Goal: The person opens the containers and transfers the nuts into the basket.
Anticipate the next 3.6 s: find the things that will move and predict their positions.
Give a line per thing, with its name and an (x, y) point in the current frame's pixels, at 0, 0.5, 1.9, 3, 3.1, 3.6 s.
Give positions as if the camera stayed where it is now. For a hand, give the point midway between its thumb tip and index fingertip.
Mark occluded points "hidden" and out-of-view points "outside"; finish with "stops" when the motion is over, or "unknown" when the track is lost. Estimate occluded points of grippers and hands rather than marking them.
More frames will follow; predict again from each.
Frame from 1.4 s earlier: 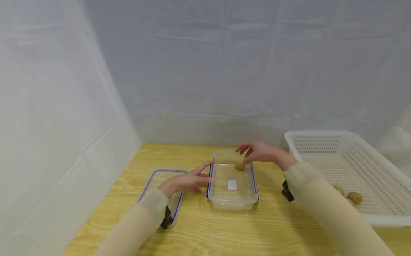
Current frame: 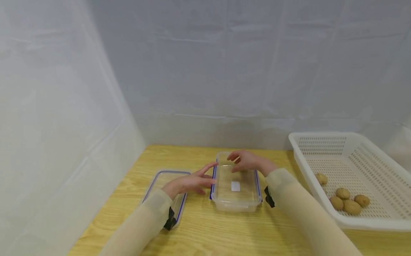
brown walnut: (240, 168) (239, 168) (229, 177) (229, 176) (231, 172) hidden
right hand: (224, 164) (227, 163) (222, 175) stops

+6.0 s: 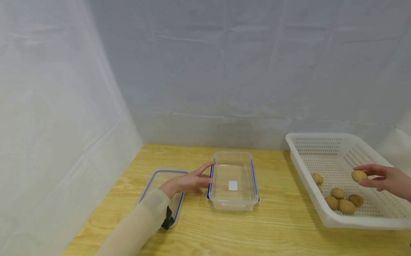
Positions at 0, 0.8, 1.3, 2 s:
brown walnut: (359, 176) (350, 189) (348, 192) (348, 193)
right hand: (343, 173) (339, 186) (337, 189) unknown

